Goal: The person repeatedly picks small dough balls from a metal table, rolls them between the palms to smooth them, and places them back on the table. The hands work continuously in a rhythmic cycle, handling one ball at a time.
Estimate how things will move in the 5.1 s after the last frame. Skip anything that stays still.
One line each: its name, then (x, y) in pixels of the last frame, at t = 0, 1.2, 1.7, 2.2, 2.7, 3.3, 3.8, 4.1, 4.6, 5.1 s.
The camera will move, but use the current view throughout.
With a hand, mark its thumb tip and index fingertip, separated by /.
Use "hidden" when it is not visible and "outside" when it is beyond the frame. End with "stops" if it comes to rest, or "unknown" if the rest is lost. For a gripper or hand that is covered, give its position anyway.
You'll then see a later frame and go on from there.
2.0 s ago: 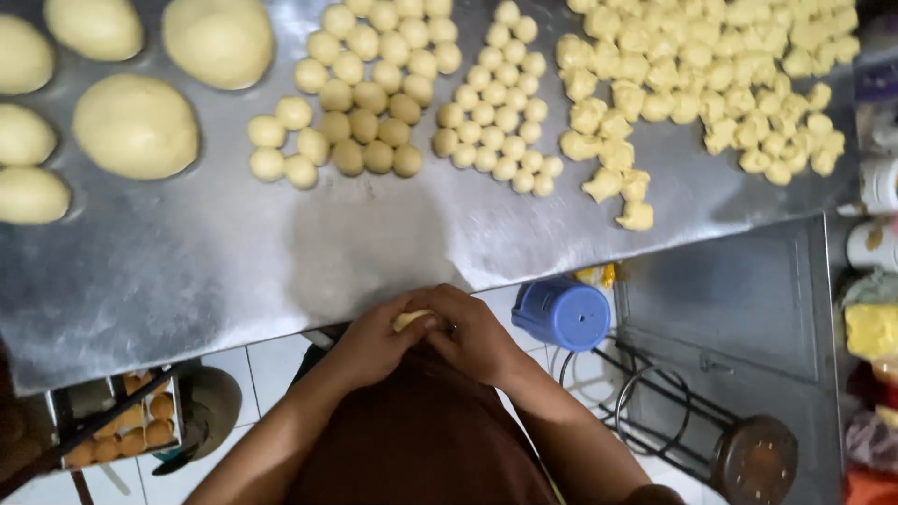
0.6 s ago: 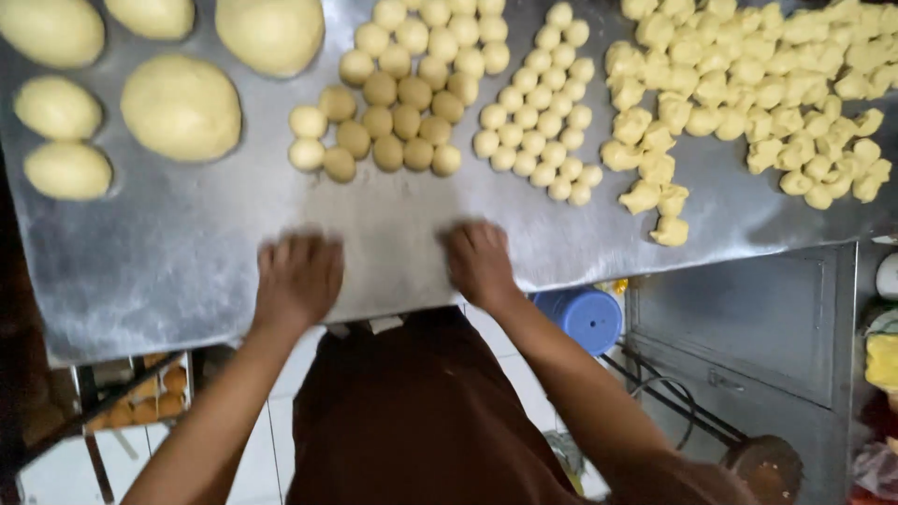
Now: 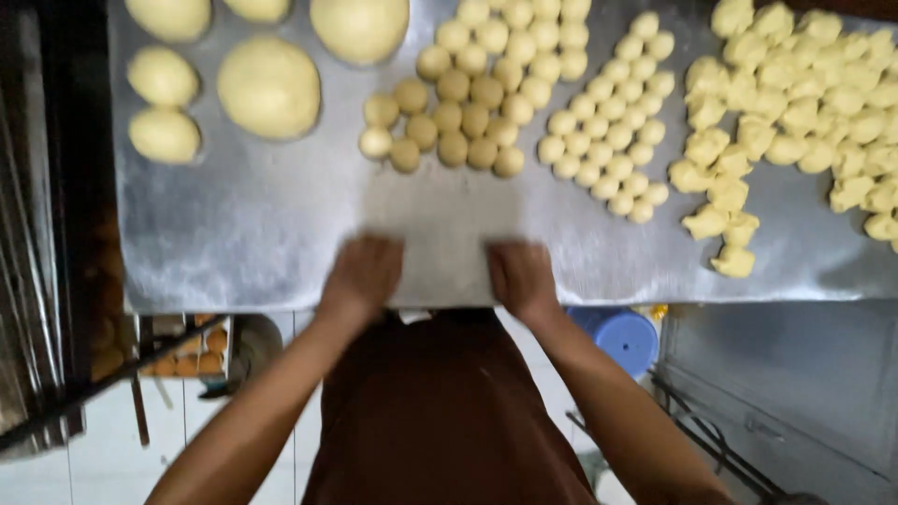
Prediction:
small dough piece: hidden (505, 258) (673, 149) stops
small dough piece: (689, 175) (689, 175) (698, 178) (708, 180) (510, 312) (476, 287) hidden hidden hidden hidden
left hand: (400, 273)/(406, 260) (411, 302)/(404, 257) (416, 311)/(412, 282) (428, 310)/(425, 284) (497, 311)/(512, 305) (458, 283)/(474, 281) (430, 306)/(437, 287) (445, 275)/(451, 252) (419, 271)/(421, 260) (450, 260)/(453, 253)
right hand: (490, 270)/(487, 255) (526, 264)/(520, 245) (690, 154)/(691, 156) (721, 200)/(738, 177) (534, 320)/(524, 306) (498, 287)/(493, 279) (485, 296)/(481, 280) (472, 273)/(476, 246) (511, 275)/(508, 252) (481, 271)/(489, 240)

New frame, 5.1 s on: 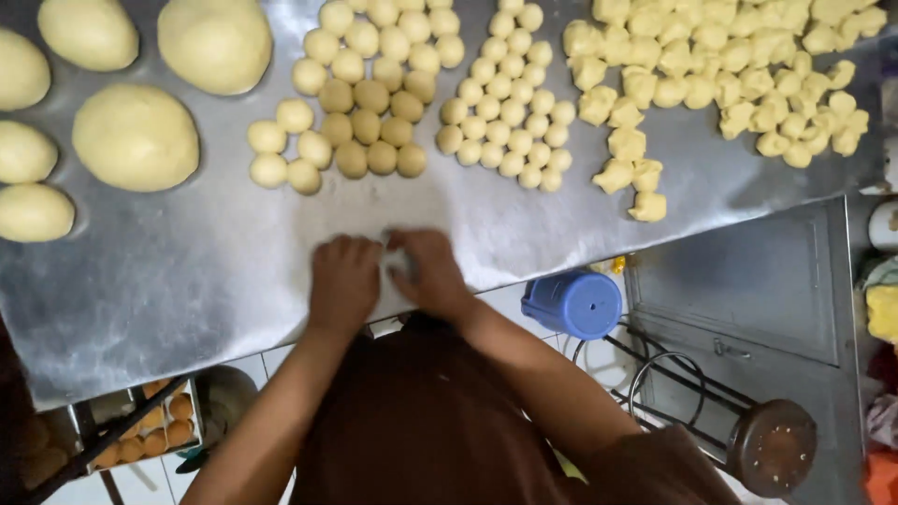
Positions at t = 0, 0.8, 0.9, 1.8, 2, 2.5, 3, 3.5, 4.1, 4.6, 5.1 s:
small dough piece: hidden (516, 209) (589, 184) (590, 158) stops
small dough piece: (613, 175) (613, 175) (613, 175) (443, 292) (416, 304) (389, 308) (376, 293) hidden hidden hidden (442, 265)
left hand: (370, 257)/(372, 249) (362, 307)/(343, 263) (366, 308)/(344, 268) (443, 300)/(435, 254) (394, 313)/(414, 305) (370, 304)/(380, 293) (375, 289)/(375, 278) (346, 262)/(345, 240) (338, 270)/(338, 263) (382, 260)/(378, 256) (366, 283)/(351, 246)
right hand: (405, 261)/(405, 228) (520, 221)/(529, 203) (584, 190)/(602, 181) (458, 307)/(449, 269) (439, 308)/(421, 290) (387, 310)/(376, 296) (375, 302)/(369, 283) (403, 248)/(404, 247) (431, 251)/(426, 233) (398, 260)/(395, 234) (450, 284)/(470, 239)

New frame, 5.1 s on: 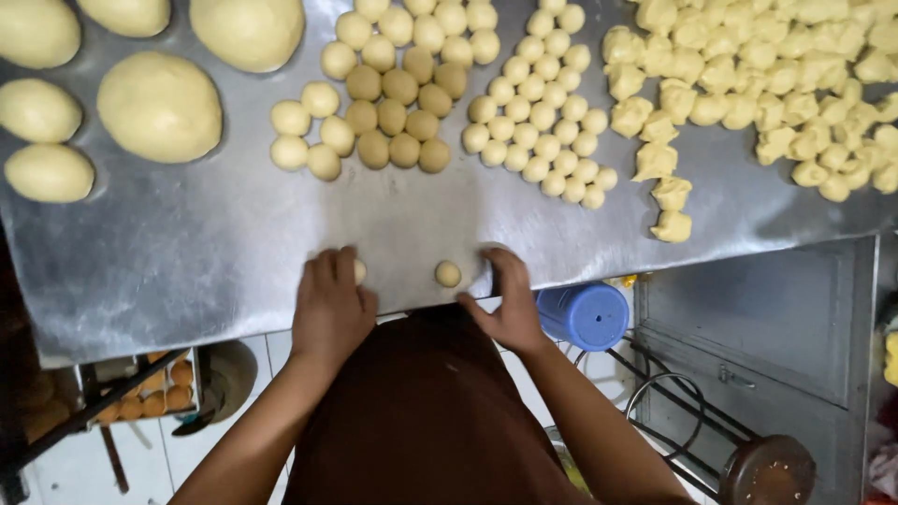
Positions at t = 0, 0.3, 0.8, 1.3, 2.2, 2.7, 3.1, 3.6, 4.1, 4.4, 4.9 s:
small dough piece: (448, 274) (449, 269) (640, 148) (628, 159) stops
small dough ball: (356, 271) (429, 262) (669, 154) hidden hidden hidden hidden hidden hidden hidden hidden
small dough piece: (672, 226) (672, 226) (672, 226) (671, 221) (463, 356) (536, 273) hidden hidden hidden (530, 253) (512, 260)
left hand: (370, 287)/(357, 248) (420, 292)/(414, 239) (408, 294)/(380, 268) (410, 293)/(388, 263) (469, 331)/(459, 341) (439, 295)/(447, 292) (468, 281)/(472, 261) (459, 241)/(460, 229) (473, 277)/(476, 266) (484, 261)/(485, 241) (495, 291)/(481, 248)
right hand: (455, 294)/(478, 249) (436, 285)/(440, 246) (650, 157)/(665, 138) (681, 220)/(720, 203) (471, 361)/(493, 353) (534, 281)/(527, 270) (514, 267)/(502, 250) (510, 238)/(504, 210) (518, 267)/(513, 246) (527, 274)/(539, 232) (542, 270)/(531, 250)

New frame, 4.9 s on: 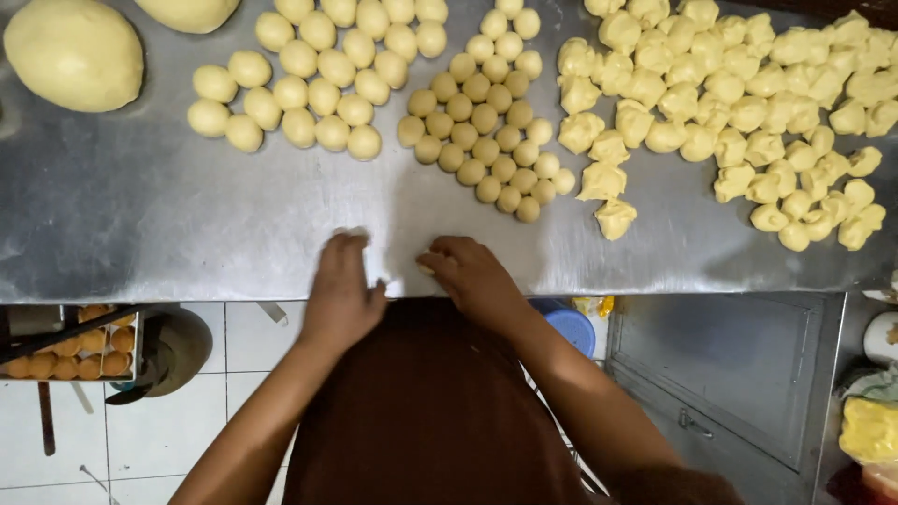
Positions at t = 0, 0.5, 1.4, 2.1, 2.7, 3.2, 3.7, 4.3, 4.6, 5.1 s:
small dough piece: (428, 264) (549, 88) hidden hidden hidden hidden hidden hidden hidden hidden
small dough piece: hidden hidden outside (400, 277) (446, 262) (440, 270) (435, 278) (429, 269) (427, 264) (414, 249)
left hand: (381, 288)/(368, 240) (356, 318)/(345, 288) (332, 294)/(331, 278) (389, 263)/(390, 271) (329, 265)/(337, 256) (355, 222)/(361, 211) (357, 276)/(362, 261) (371, 261)/(374, 253) (374, 255)/(372, 228) (339, 284)/(315, 241)
right hand: (435, 273)/(423, 250) (558, 94)/(560, 85) outside (393, 286)/(407, 273) (446, 260)/(433, 239) (409, 234)/(417, 204) (426, 270)/(420, 248) (407, 259)/(405, 243) (407, 273)/(422, 231) (427, 249)/(415, 230)

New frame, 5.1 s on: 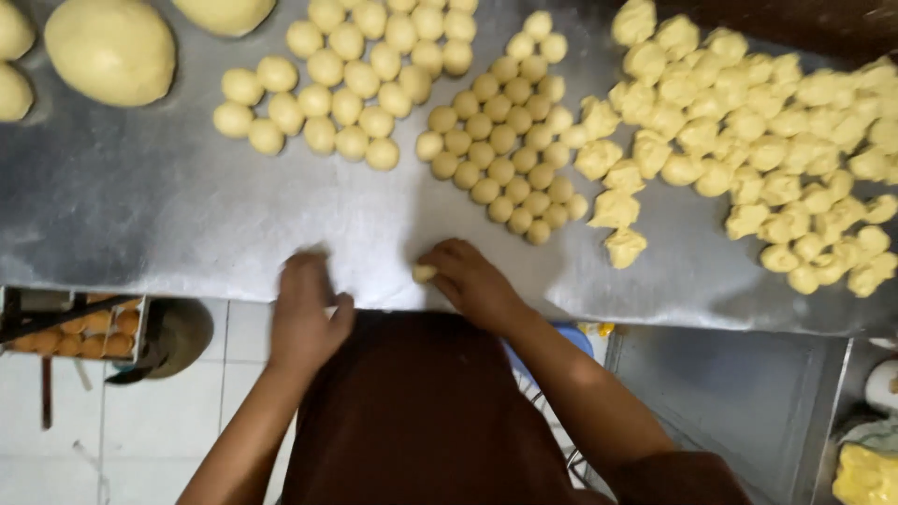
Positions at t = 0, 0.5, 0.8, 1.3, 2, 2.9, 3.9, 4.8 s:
small dough piece: (424, 271) (558, 23) (558, 15) stops
small dough piece: hidden hidden (625, 100) (725, 89) (419, 295) hidden hidden (445, 285)
left hand: (347, 301)/(328, 259) (355, 344)/(336, 319) (309, 354)/(303, 335) (351, 299)/(355, 276) (410, 292)/(414, 283) (373, 293)/(385, 272) (382, 285)/(389, 280) (411, 298)/(426, 254)
right hand: (436, 273)/(426, 254) (566, 22)/(573, 13) (621, 110)/(612, 97) (738, 108)/(736, 82) (426, 320)/(433, 299) (414, 302)/(408, 285) (417, 289)/(414, 267) (450, 307)/(469, 258)

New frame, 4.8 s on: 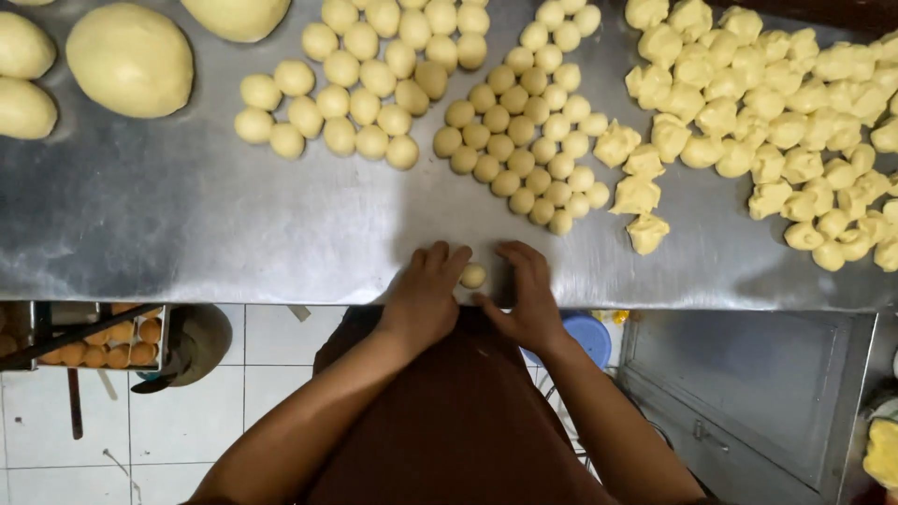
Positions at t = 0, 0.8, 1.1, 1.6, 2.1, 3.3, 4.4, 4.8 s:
small dough piece: (473, 276) (597, 40) hidden hidden hidden hidden hidden hidden
small dough piece: (616, 144) (620, 142) (622, 141) (764, 142) (457, 321) hidden hidden (484, 286)
left hand: (439, 291)/(452, 246) (362, 332)/(348, 306) (346, 336)/(340, 336) (388, 300)/(388, 287) (465, 312)/(476, 289) (401, 295)/(413, 277) (387, 280)/(394, 270) (377, 276)/(383, 260)
right hand: (478, 298)/(496, 248) (622, 36)/(619, 53) (626, 158)/(643, 117) (779, 156)/(813, 131) (480, 317)/(465, 304) (449, 294)/(440, 278) (457, 287)/(452, 272) (461, 276)/(464, 257)

